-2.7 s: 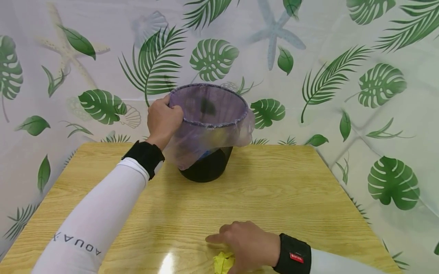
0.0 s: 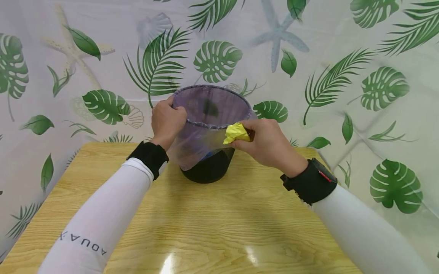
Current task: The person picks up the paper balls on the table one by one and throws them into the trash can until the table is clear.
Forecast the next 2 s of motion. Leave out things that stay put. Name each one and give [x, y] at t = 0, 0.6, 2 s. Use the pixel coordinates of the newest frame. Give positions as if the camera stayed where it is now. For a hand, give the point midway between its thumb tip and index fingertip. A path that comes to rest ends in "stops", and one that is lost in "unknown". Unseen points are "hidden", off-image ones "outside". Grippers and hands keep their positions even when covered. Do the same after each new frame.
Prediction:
crumpled yellow paper ball: [237, 133] [234, 101] hidden
right hand: [241, 143] [238, 112] unknown

